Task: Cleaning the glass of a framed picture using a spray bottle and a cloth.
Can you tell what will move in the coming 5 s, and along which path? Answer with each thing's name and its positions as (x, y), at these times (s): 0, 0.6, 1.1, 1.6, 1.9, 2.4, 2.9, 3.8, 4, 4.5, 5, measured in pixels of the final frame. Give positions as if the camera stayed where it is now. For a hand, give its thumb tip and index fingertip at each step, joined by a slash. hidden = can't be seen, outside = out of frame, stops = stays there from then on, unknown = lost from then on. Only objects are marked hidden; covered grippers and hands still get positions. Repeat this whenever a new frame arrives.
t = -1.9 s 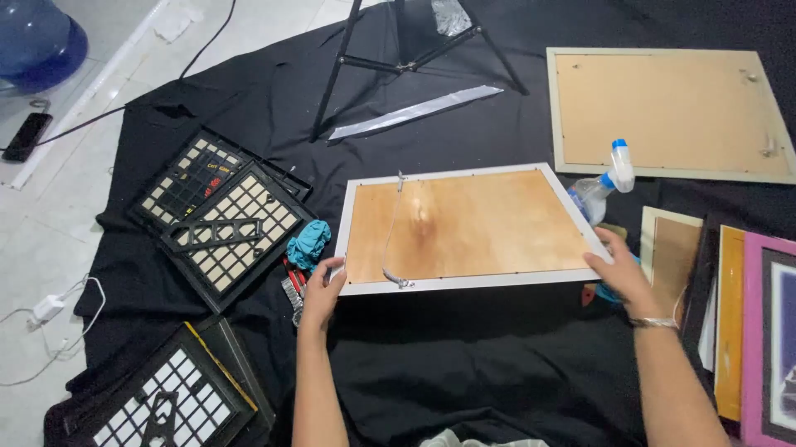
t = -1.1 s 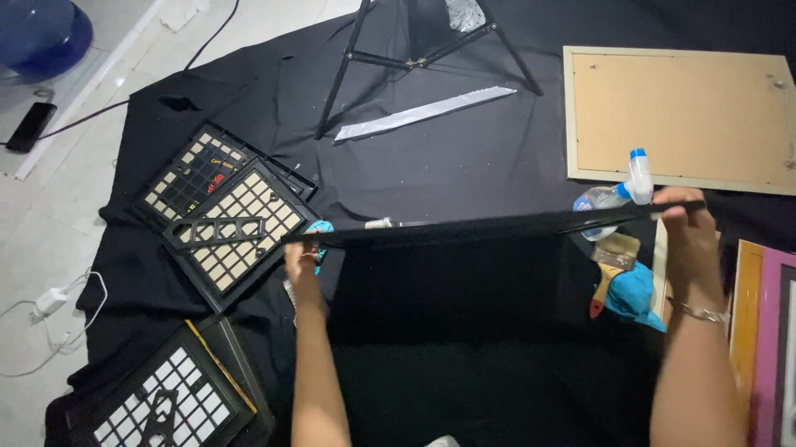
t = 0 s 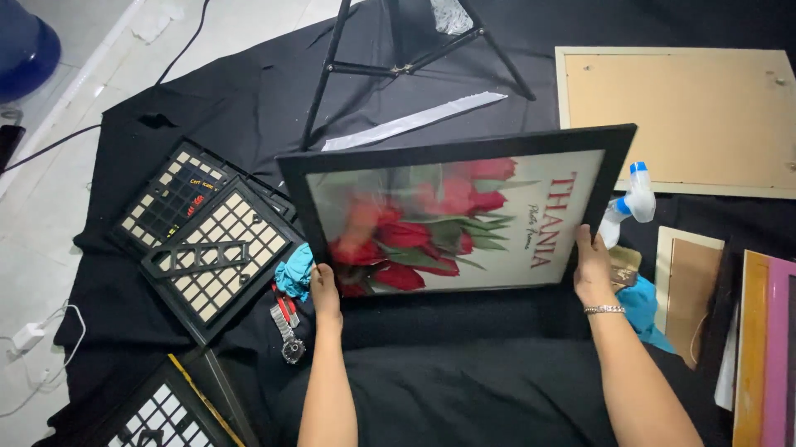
black-framed tulip picture: (455, 219) (456, 232) (456, 237) (454, 230) (465, 232) (462, 242) (463, 248) (467, 246) (454, 222) (452, 226) (456, 229)
left hand: (319, 251)/(313, 259) (355, 262)/(338, 257) (348, 267)/(338, 263) (324, 258)/(334, 264) (315, 260)/(319, 250) (279, 222)/(297, 215) (274, 223)/(290, 225) (295, 222)/(292, 221) (322, 239)/(310, 231) (345, 261)/(337, 258) (350, 261)/(342, 258)
right hand: (585, 222)/(574, 229) (560, 238)/(573, 237) (563, 242)/(572, 242) (596, 225)/(582, 232) (604, 217)/(577, 207) (595, 223)/(581, 218) (570, 255)/(588, 259) (596, 228)/(583, 221) (593, 215)/(573, 211) (566, 224)/(566, 240) (560, 231)/(570, 242)

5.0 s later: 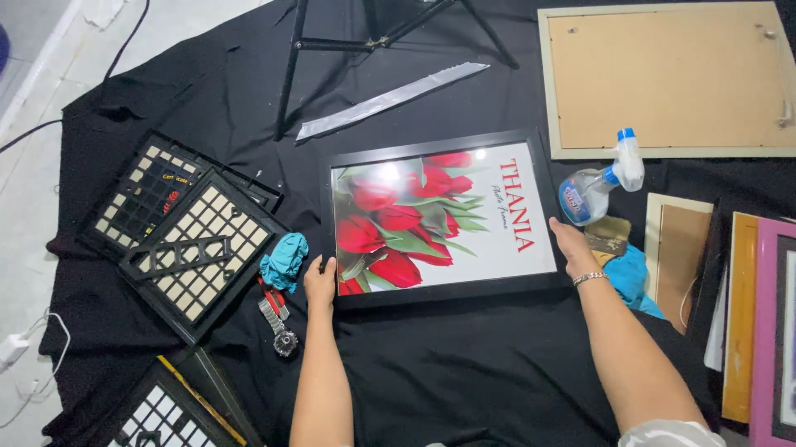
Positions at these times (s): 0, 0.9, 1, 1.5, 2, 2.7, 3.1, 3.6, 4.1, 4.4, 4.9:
clear spray bottle with blue and white nozzle: (596, 187) (596, 187) (596, 187) (596, 187) (596, 214) (512, 308) (494, 315) (592, 189) stops
blue wiping cloth: (628, 276) (628, 276) (628, 276) (628, 276) (628, 276) (628, 276) (628, 276) (628, 276) (628, 276) (624, 299) (602, 306)
left hand: (331, 258)/(323, 255) (325, 280)/(315, 288) (338, 293)/(325, 304) (325, 300)/(306, 312) (320, 298)/(317, 301) (325, 292)/(316, 300) (326, 292)/(314, 300) (326, 292)/(312, 303) (325, 295)/(311, 305) (327, 291)/(313, 301) (322, 281)/(303, 273)
right hand: (547, 214)/(558, 224) (557, 230)/(568, 225) (552, 239)/(563, 237) (602, 228)/(596, 220) (580, 169)/(617, 158) (475, 244)/(488, 243) (459, 260)/(473, 272) (583, 170)/(621, 155) (616, 236)/(621, 238) (567, 264)/(601, 249) (638, 246)/(643, 241)

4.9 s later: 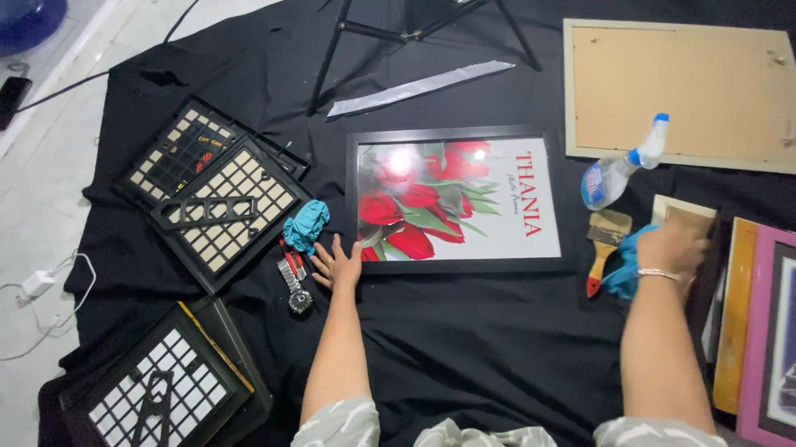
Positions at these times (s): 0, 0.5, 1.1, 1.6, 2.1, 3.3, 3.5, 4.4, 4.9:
blue wiping cloth: (629, 263) (447, 188) (356, 210) (507, 199) (365, 219) (365, 185) (422, 159) (351, 164) (490, 135)
right hand: (656, 235)/(661, 231) (493, 195)/(494, 176) (378, 249)/(365, 237) (529, 231)/(528, 215) (375, 262)/(361, 248) (371, 226)/(359, 207) (458, 198)/(445, 185) (367, 203)/(357, 186) (529, 162)/(539, 149)

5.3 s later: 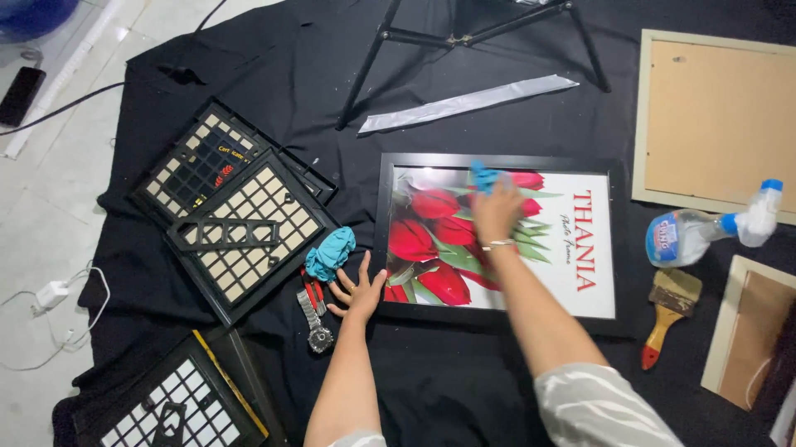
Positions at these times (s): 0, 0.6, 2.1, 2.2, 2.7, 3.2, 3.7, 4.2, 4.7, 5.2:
blue wiping cloth: (485, 179) (464, 180) (557, 204) (557, 187) (490, 287) (518, 178) (415, 280) (434, 196) (395, 253) (393, 184)
right hand: (483, 197)/(501, 176) (478, 195)/(468, 176) (569, 203)/(577, 188) (559, 187)/(572, 171) (512, 308)/(489, 289) (522, 191)/(529, 170) (428, 288)/(414, 273) (440, 218)/(438, 197) (408, 259)/(394, 249) (400, 201)/(396, 181)

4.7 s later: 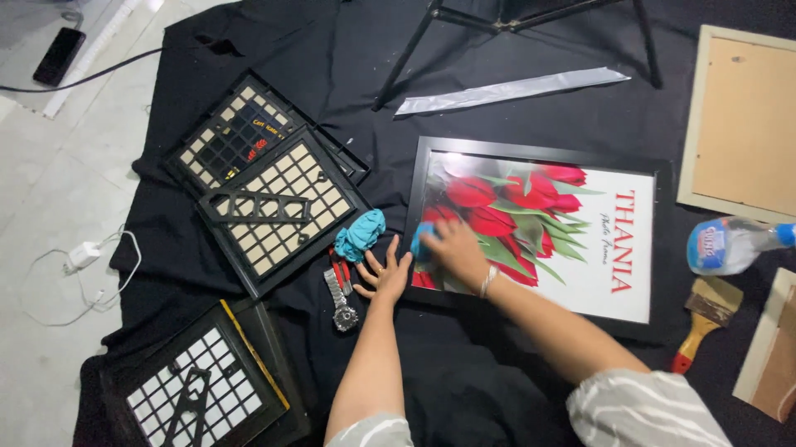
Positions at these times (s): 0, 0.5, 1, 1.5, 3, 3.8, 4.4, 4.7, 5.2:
blue wiping cloth: (424, 240) (427, 169) (430, 274) (628, 265) (479, 242) (622, 223) (435, 194) (593, 195) (511, 179)
right hand: (437, 246)/(424, 236) (433, 187)/(431, 167) (448, 288)/(435, 281) (627, 284)/(637, 267) (471, 261)/(478, 237) (608, 232)/(629, 221) (442, 215)/(436, 194) (601, 214)/(594, 192) (505, 205)/(508, 181)

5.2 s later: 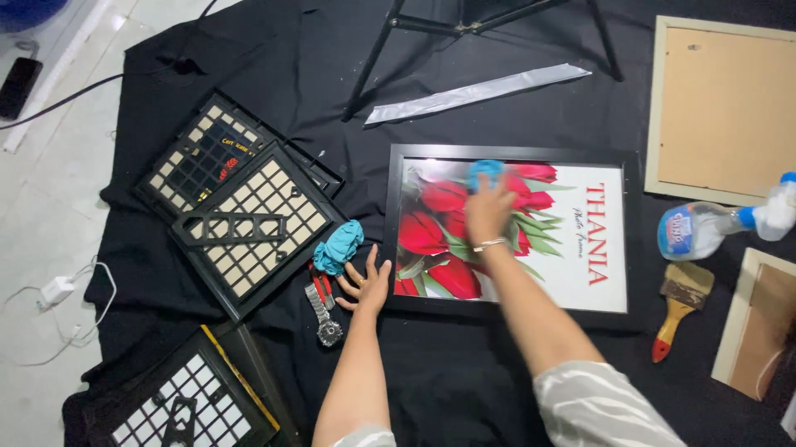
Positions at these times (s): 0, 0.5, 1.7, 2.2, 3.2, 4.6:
blue wiping cloth: (485, 175) (430, 166) (599, 274) (587, 181) (539, 179) (413, 268)
right hand: (481, 201)/(482, 177) (443, 180)/(429, 168) (600, 301)/(596, 277) (596, 189)/(594, 172) (554, 198)/(537, 180) (429, 287)/(413, 269)

